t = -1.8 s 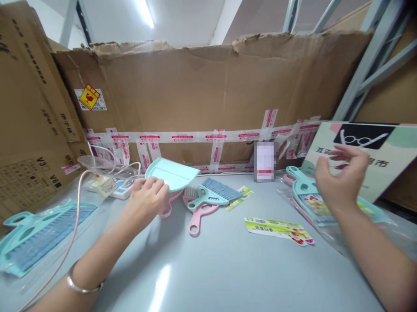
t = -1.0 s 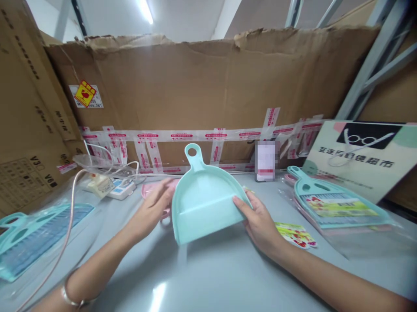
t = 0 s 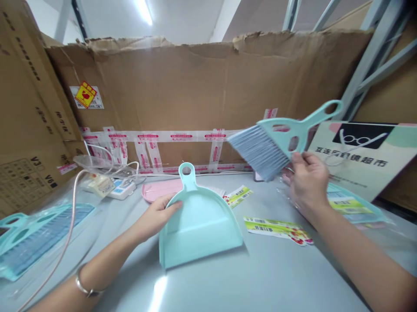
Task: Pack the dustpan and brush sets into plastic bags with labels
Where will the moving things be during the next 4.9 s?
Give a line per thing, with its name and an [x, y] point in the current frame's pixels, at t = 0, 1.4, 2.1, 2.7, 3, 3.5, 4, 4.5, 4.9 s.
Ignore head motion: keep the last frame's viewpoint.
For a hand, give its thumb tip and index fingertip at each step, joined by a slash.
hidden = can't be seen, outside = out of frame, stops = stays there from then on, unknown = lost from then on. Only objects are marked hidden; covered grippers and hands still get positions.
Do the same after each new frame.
teal dustpan: [198, 224] [207, 234] [210, 248] [211, 248] [210, 248] [200, 237] [199, 244] [208, 220] [206, 207]
teal brush with blue bristles: [281, 141] [205, 226] [208, 236] [209, 237] [208, 236] [199, 228] [198, 231] [202, 208] [201, 197]
green and yellow paper labels: [278, 230] [278, 230] [278, 230] [278, 230] [278, 230] [284, 232] [257, 186] [216, 211] [216, 209]
left hand: [186, 202]/[188, 207] [196, 207]/[196, 213] [198, 215]/[201, 205] [200, 216]/[202, 206] [199, 213]/[199, 206] [193, 207]/[192, 203] [189, 201]/[192, 203] [191, 204]/[196, 200] [186, 197]/[188, 195]
right hand: [290, 154]/[287, 156] [217, 203]/[212, 211] [207, 200]/[201, 199] [207, 202]/[203, 204] [222, 187]/[216, 194] [276, 232]/[269, 219] [260, 184]/[255, 191] [221, 210]/[226, 220] [218, 206]/[223, 214]

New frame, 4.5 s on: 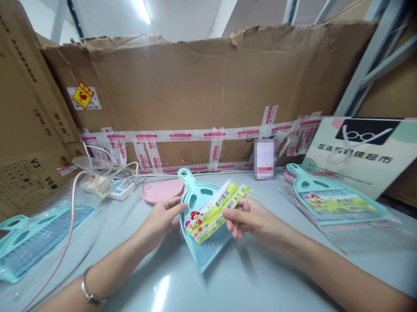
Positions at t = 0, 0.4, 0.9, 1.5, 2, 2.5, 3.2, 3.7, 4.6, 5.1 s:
teal dustpan: [207, 221] [205, 208] [205, 203] [211, 202] [225, 186] [226, 184] [214, 210] [209, 222] [214, 205] [220, 197]
teal brush with blue bristles: [201, 208] [200, 198] [200, 194] [205, 191] [219, 176] [220, 175] [209, 198] [201, 207] [207, 191] [214, 185]
green and yellow paper labels: [214, 212] [214, 210] [217, 205] [218, 202] [234, 188] [236, 186] [227, 210] [214, 217] [222, 205] [226, 200]
clear plastic bag: [92, 165] [92, 165] [92, 165] [92, 165] [109, 177] [117, 181] [160, 165] [175, 176] [201, 180] [199, 177]
left hand: [190, 204]/[195, 200] [185, 198]/[187, 195] [185, 199]/[186, 186] [159, 182]/[162, 172] [149, 189]/[150, 192] [105, 174]/[105, 183] [132, 184]/[143, 169] [174, 202]/[183, 198] [192, 221]/[206, 211] [192, 203]/[190, 193]
right hand: [219, 211]/[225, 221] [217, 206]/[223, 214] [223, 200]/[245, 197] [222, 200]/[219, 195] [235, 189]/[233, 179] [235, 187]/[234, 179] [228, 201]/[220, 193] [219, 211]/[213, 206] [224, 203]/[220, 199] [229, 200]/[224, 190]

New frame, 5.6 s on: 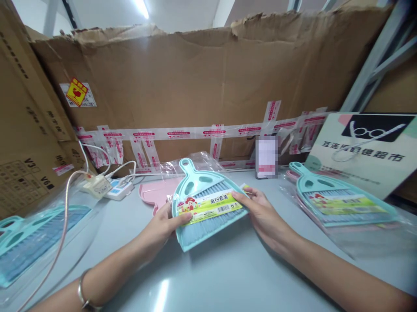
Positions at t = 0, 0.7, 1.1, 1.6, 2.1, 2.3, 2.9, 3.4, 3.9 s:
teal dustpan: [207, 205] [197, 201] [201, 193] [204, 191] [208, 188] [208, 187] [202, 184] stops
teal brush with blue bristles: [202, 191] [195, 190] [198, 185] [203, 183] [206, 179] [207, 179] [200, 175] stops
green and yellow paper labels: [210, 205] [197, 196] [202, 192] [203, 194] [206, 186] [208, 185] [201, 182] [199, 183] [203, 186]
clear plastic bag: [197, 186] [194, 190] [199, 191] [204, 198] [208, 196] [208, 193] [202, 196] [204, 189] [203, 187]
left hand: [195, 212]/[195, 203] [181, 198]/[184, 208] [191, 214]/[194, 198] [189, 207]/[190, 203] [190, 207]/[186, 212] [183, 211]/[178, 180] [185, 221]/[190, 195] [176, 204]/[185, 203] [178, 205]/[179, 207]
right hand: [234, 191]/[237, 184] [224, 211]/[217, 200] [225, 200]/[227, 205] [224, 203]/[221, 197] [228, 198]/[224, 192] [231, 194]/[228, 191] [226, 197]/[225, 195] [252, 239]/[234, 173] [235, 197]/[235, 206]

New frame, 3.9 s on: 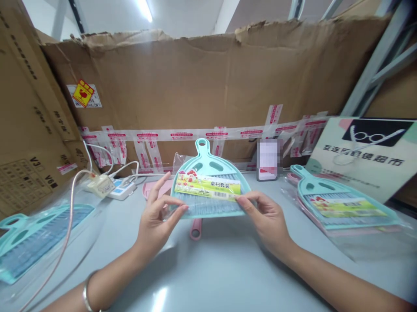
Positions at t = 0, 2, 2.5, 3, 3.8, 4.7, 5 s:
teal dustpan: [207, 184] [339, 198] [340, 199] stops
teal brush with blue bristles: [207, 175] [333, 189] [334, 190] stops
green and yellow paper labels: [207, 186] [341, 198] [347, 204] [359, 217] stops
clear plastic bag: [207, 188] [340, 203] [343, 205] [348, 208] stops
pink dustpan: [154, 190] [154, 190] [164, 188] [178, 175] [208, 210] [164, 177] [159, 176]
pink brush with white bristles: [197, 225] [197, 225] [197, 225] [197, 225] hidden [204, 212] [221, 204]
left hand: [183, 205]/[184, 207] [175, 190]/[173, 182] [167, 203]/[171, 200] [159, 191]/[168, 193] [178, 195]/[187, 189] [144, 178]/[142, 172] [138, 177]/[136, 169]
right hand: [239, 198]/[239, 207] [360, 191]/[368, 194] unknown

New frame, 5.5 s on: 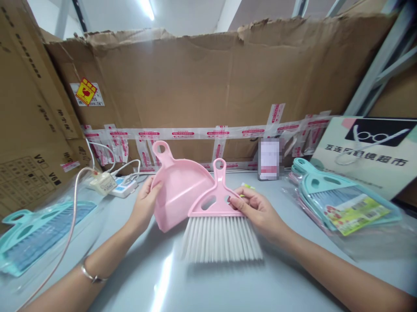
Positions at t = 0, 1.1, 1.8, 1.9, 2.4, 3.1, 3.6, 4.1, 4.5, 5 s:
teal dustpan: [342, 198] [212, 230] [216, 236] [216, 236] [227, 246] [229, 251] [235, 261] [236, 262] [233, 259] [232, 258]
pink dustpan: [182, 191] [213, 233] [216, 238] [216, 238] [228, 248] [230, 251] [237, 262] [236, 262] [234, 260] [234, 259]
pink brush with white bristles: [220, 217] [212, 214] [213, 222] [212, 222] [225, 234] [225, 236] [233, 246] [232, 246] [231, 244] [230, 243]
left hand: [164, 182]/[165, 178] [202, 209]/[203, 194] [204, 212]/[208, 201] [203, 210]/[208, 202] [207, 217]/[213, 222] [207, 217]/[208, 230] [213, 223]/[213, 235] [214, 224]/[215, 236] [210, 223]/[213, 231] [210, 223]/[214, 233]
right hand: [231, 198]/[233, 206] [225, 194]/[223, 193] [215, 201]/[224, 204] [215, 202]/[225, 204] [218, 198]/[216, 206] [215, 202]/[218, 211] [216, 204]/[216, 206] [213, 205]/[216, 209] [223, 205]/[215, 204] [221, 211]/[222, 209]

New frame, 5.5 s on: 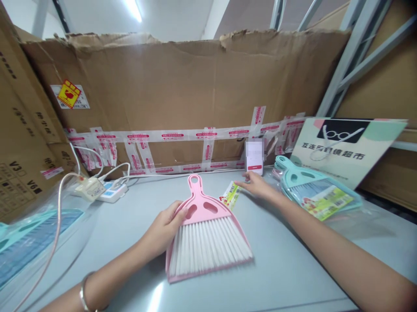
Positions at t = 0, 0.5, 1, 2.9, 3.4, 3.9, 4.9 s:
teal dustpan: [205, 232] [203, 227] [197, 216] [203, 200] [206, 197] [216, 186] [230, 176]
pink dustpan: [205, 234] [203, 228] [197, 217] [204, 202] [207, 199] [217, 188] [231, 178]
pink brush with white bristles: [204, 221] [201, 216] [194, 206] [198, 189] [201, 187] [211, 177] [225, 168]
green and yellow paper label: [230, 194] [227, 194] [244, 157] [210, 200] [214, 195] [225, 185] [242, 171]
clear plastic bag: hidden hidden hidden hidden hidden [106, 139] [177, 203]
left hand: [188, 208]/[193, 213] [186, 204]/[191, 206] [180, 198]/[185, 197] [110, 163]/[110, 156] unknown
right hand: [234, 181]/[238, 176] [234, 190]/[238, 183] [255, 156]/[255, 157] [210, 200]/[208, 196] [213, 197]/[211, 192] [222, 187]/[221, 181] [235, 176]/[236, 167]

